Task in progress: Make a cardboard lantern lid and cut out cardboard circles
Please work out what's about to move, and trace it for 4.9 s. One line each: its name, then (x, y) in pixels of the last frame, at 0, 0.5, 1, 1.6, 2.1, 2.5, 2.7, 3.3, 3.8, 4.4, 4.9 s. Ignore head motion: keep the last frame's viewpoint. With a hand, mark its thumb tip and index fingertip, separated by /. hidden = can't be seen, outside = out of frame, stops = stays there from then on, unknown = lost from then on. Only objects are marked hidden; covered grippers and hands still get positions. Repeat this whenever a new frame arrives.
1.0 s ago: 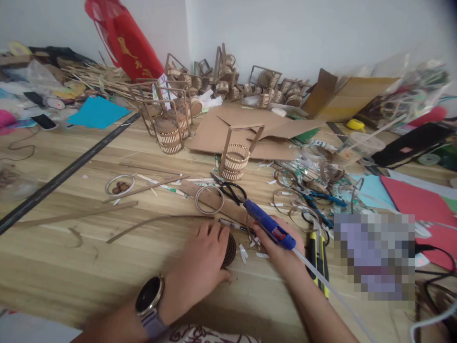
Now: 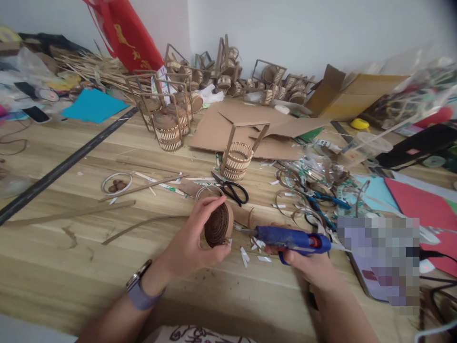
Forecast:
blue hot glue gun: (291, 241) (279, 246) (277, 248) (279, 247) (278, 249) (279, 249) (279, 250) stops
left hand: (227, 246)/(226, 200) (230, 250)/(230, 202) (234, 261)/(228, 203) (232, 260)/(229, 206) (234, 262)/(230, 207) (233, 262)/(230, 207) (234, 263)/(229, 207) (233, 265)/(229, 208) stops
right hand: (281, 253)/(269, 249) (275, 261)/(261, 260) (275, 266)/(262, 266) (277, 266)/(268, 270) (275, 266)/(273, 270) (277, 266)/(276, 267) (277, 268)/(273, 263) (276, 269)/(274, 266) (279, 273)/(271, 267) (278, 275)/(274, 267) (279, 276)/(276, 268)

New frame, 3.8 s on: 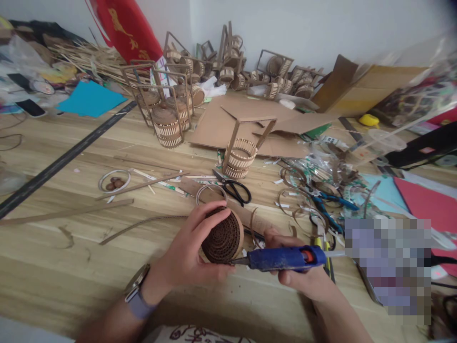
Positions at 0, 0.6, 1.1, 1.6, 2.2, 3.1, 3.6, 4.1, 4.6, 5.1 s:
blue hot glue gun: (286, 259) (287, 260) (287, 260) (287, 261) (288, 262) (289, 265) (289, 266) (290, 266) stops
right hand: (285, 284)/(276, 273) (285, 286)/(279, 273) (287, 288)/(281, 274) (285, 286)/(272, 278) (285, 287)/(279, 274) (285, 290)/(279, 275) (286, 293)/(276, 277) stops

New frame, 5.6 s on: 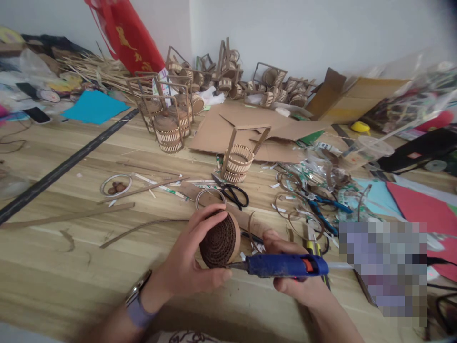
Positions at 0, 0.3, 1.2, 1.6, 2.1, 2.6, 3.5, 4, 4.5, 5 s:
blue hot glue gun: (286, 266) (287, 266) (284, 247) (254, 226) (249, 229) (251, 227) (254, 224) (270, 224) (280, 225) (281, 228)
large coiled cardboard lid: (220, 241) (220, 241) (213, 235) (206, 230) (213, 239) (216, 245) (232, 271) (232, 263) stops
left hand: (233, 274)/(228, 215) (233, 278)/(229, 215) (220, 254)/(215, 207) (213, 246)/(206, 202) (217, 255)/(216, 208) (220, 264)/(219, 213) (234, 295)/(248, 252) (234, 285)/(245, 245) (242, 307)/(242, 250) (242, 324)/(247, 260)
right hand: (283, 292)/(276, 277) (282, 290)/(276, 276) (282, 259)/(267, 259) (254, 231)/(255, 237) (243, 241)/(249, 244) unknown

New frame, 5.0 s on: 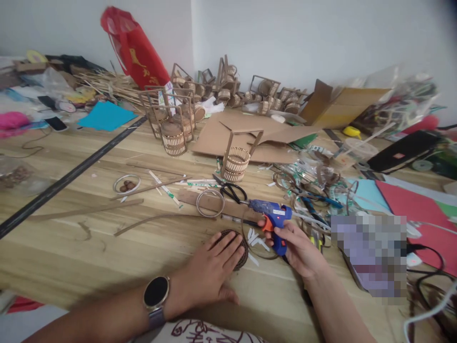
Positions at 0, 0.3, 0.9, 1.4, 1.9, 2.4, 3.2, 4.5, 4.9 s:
blue hot glue gun: (274, 216) (279, 220) (278, 220) (281, 226) (272, 234) (268, 241) stops
small rolled cardboard knob: (128, 183) (128, 183) (130, 180) (216, 215) (220, 217) (220, 224) (222, 227) stops
left hand: (241, 305)/(245, 249) (191, 215)/(195, 203) (139, 169)/(137, 171) (225, 217)/(220, 224) (224, 218)/(223, 213) (224, 224)/(223, 216) (226, 223)/(223, 219) stops
right hand: (272, 228)/(267, 223) (273, 226)/(268, 226) (272, 225)/(268, 227) (272, 231)/(265, 235) (258, 238)/(260, 244) (252, 246)/(253, 245) (250, 245)/(252, 245) (251, 245)/(252, 245) (251, 244)/(252, 241)

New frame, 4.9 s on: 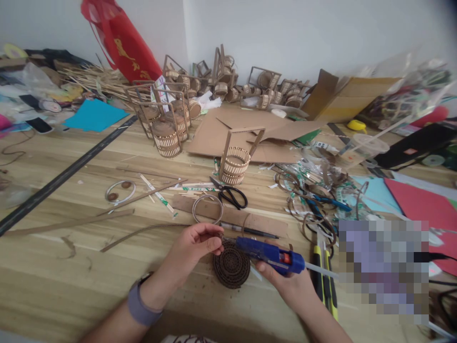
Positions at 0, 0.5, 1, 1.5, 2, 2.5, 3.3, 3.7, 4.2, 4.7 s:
blue hot glue gun: (271, 255) (272, 255) (275, 243) (276, 229) (270, 250) (276, 259) stops
small rolled cardboard knob: (219, 244) (219, 244) (216, 235) (217, 233) (218, 234) (218, 237) stops
right hand: (253, 258)/(254, 253) (253, 258)/(254, 251) (262, 251)/(256, 245) (265, 257)/(257, 237) (259, 261)/(255, 264) (257, 269)/(256, 267) (257, 265)/(255, 262) (256, 265)/(257, 264) (256, 265)/(254, 257) (254, 264)/(255, 257)

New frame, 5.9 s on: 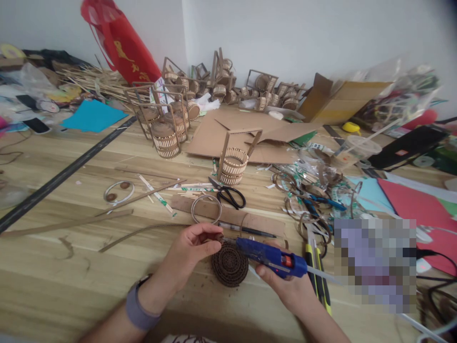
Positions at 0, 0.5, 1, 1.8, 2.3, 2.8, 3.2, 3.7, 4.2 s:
blue hot glue gun: (273, 257) (273, 256) (271, 257) (279, 212) (275, 212) (276, 212) (274, 213) (273, 214) (272, 217)
small rolled cardboard knob: (220, 238) (220, 236) (219, 237) (223, 241) (232, 260) (233, 259) (233, 259) (233, 259) (231, 256)
left hand: (224, 245)/(219, 231) (222, 239)/(219, 229) (222, 241)/(216, 229) (225, 248)/(221, 235) (225, 263)/(238, 260) (227, 264)/(236, 266) (227, 262)/(236, 271) (228, 259)/(236, 271) (225, 255)/(234, 265)
right hand: (253, 261)/(256, 262) (252, 260)/(253, 253) (250, 261)/(256, 263) (267, 240)/(270, 222) (272, 232)/(273, 219) (270, 231)/(271, 220) (271, 229)/(271, 218) (279, 229)/(280, 217) (236, 259)/(231, 262)

